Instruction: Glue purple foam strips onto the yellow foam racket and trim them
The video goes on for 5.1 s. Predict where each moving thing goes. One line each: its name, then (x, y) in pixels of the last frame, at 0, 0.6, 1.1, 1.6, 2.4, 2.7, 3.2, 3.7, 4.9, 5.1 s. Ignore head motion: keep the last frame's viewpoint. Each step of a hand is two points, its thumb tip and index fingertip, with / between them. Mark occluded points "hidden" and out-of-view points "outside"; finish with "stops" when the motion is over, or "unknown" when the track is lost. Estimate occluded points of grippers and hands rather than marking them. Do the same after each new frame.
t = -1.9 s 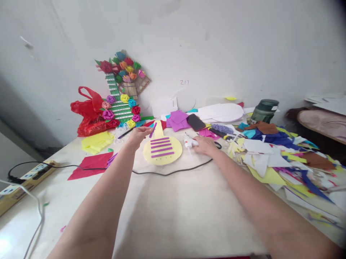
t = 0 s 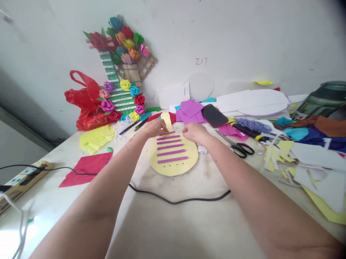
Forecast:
left hand: (168, 133)/(167, 133) (168, 134)/(168, 134) (168, 134)/(168, 134) (168, 134)/(168, 134) (169, 134)/(168, 134) (168, 135)/(168, 134) (168, 135)/(168, 134) (168, 135)/(168, 132) (159, 131)/(158, 126) unknown
right hand: (187, 135)/(182, 135) (187, 135)/(183, 135) (187, 135)/(183, 135) (186, 136)/(183, 136) (187, 136)/(183, 136) (187, 136)/(183, 136) (187, 136)/(183, 137) (186, 136)/(183, 137) (183, 137)/(170, 126) (182, 138)/(169, 127)

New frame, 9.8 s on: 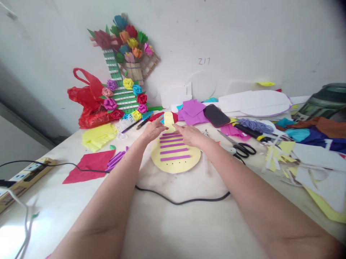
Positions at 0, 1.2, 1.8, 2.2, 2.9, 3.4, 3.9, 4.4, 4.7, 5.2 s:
left hand: (164, 127)/(164, 116) (161, 129)/(169, 126) (164, 131)/(169, 135) (159, 127)/(164, 131) (159, 130)/(165, 132) (160, 132)/(166, 133) (158, 126)/(162, 121) (153, 108)/(151, 116) (158, 103)/(158, 121) (167, 134)/(172, 140)
right hand: (185, 137)/(172, 125) (185, 135)/(172, 125) (182, 137)/(170, 127) (184, 135)/(171, 124) (185, 136)/(172, 126) (185, 137)/(172, 128) (186, 134)/(173, 123) (185, 124)/(175, 115) (169, 139)/(161, 129) (183, 131)/(184, 138)

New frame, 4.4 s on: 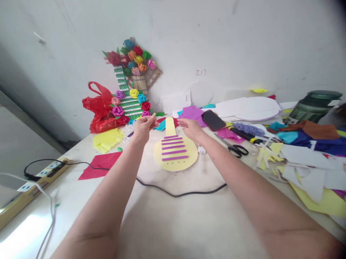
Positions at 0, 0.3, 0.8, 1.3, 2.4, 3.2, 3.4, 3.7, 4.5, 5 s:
left hand: (156, 114)/(154, 121) (159, 111)/(160, 125) (167, 135)/(171, 141) (160, 144)/(159, 148) (160, 144)/(164, 139) (134, 141)/(151, 136) (139, 141)/(156, 135) (141, 141)/(157, 134) (147, 139)/(153, 135) (154, 146)/(148, 141)
right hand: (183, 128)/(175, 120) (169, 140)/(162, 132) (177, 132)/(178, 137) (177, 142)/(170, 139) (165, 146)/(164, 148) (191, 136)/(193, 141) (193, 141)/(194, 143) (195, 148)/(192, 148) (192, 146)/(192, 148) (190, 145)/(191, 145)

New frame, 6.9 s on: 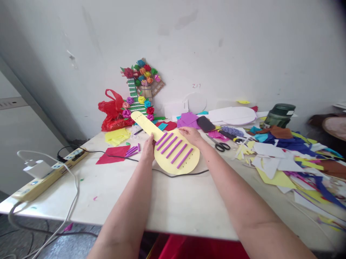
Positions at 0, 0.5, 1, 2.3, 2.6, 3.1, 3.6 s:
yellow foam racket: (172, 148) (173, 149) (173, 149) (177, 154) (177, 154) (168, 146) (160, 138)
left hand: (153, 133)/(158, 134) (155, 133)/(159, 135) (156, 134)/(159, 136) (161, 135)/(163, 137) (161, 135)/(164, 137) (148, 135)/(152, 135) (137, 136)/(143, 134)
right hand: (180, 132)/(178, 129) (180, 132)/(177, 130) (178, 132)/(176, 131) (177, 134)/(177, 136) (177, 135)/(177, 137) (185, 129)/(185, 134) (189, 125)/(191, 133)

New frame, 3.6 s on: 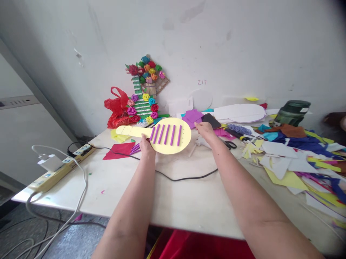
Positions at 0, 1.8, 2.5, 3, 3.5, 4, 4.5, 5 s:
yellow foam racket: (164, 135) (183, 117) (174, 121) (173, 122) (171, 125) (172, 129) stops
left hand: (142, 133)/(148, 131) (156, 132)/(167, 132) (176, 139)/(179, 138) (177, 139)/(179, 138) (173, 138)/(172, 142) (172, 140)/(172, 142) (176, 145)/(170, 138) (173, 143)/(167, 139)
right hand: (194, 123)/(196, 130) (199, 121)/(196, 122) (180, 130)/(180, 136) (178, 137)/(177, 136) (185, 133)/(184, 134) (198, 126)/(199, 131) (207, 146)/(208, 140) unknown

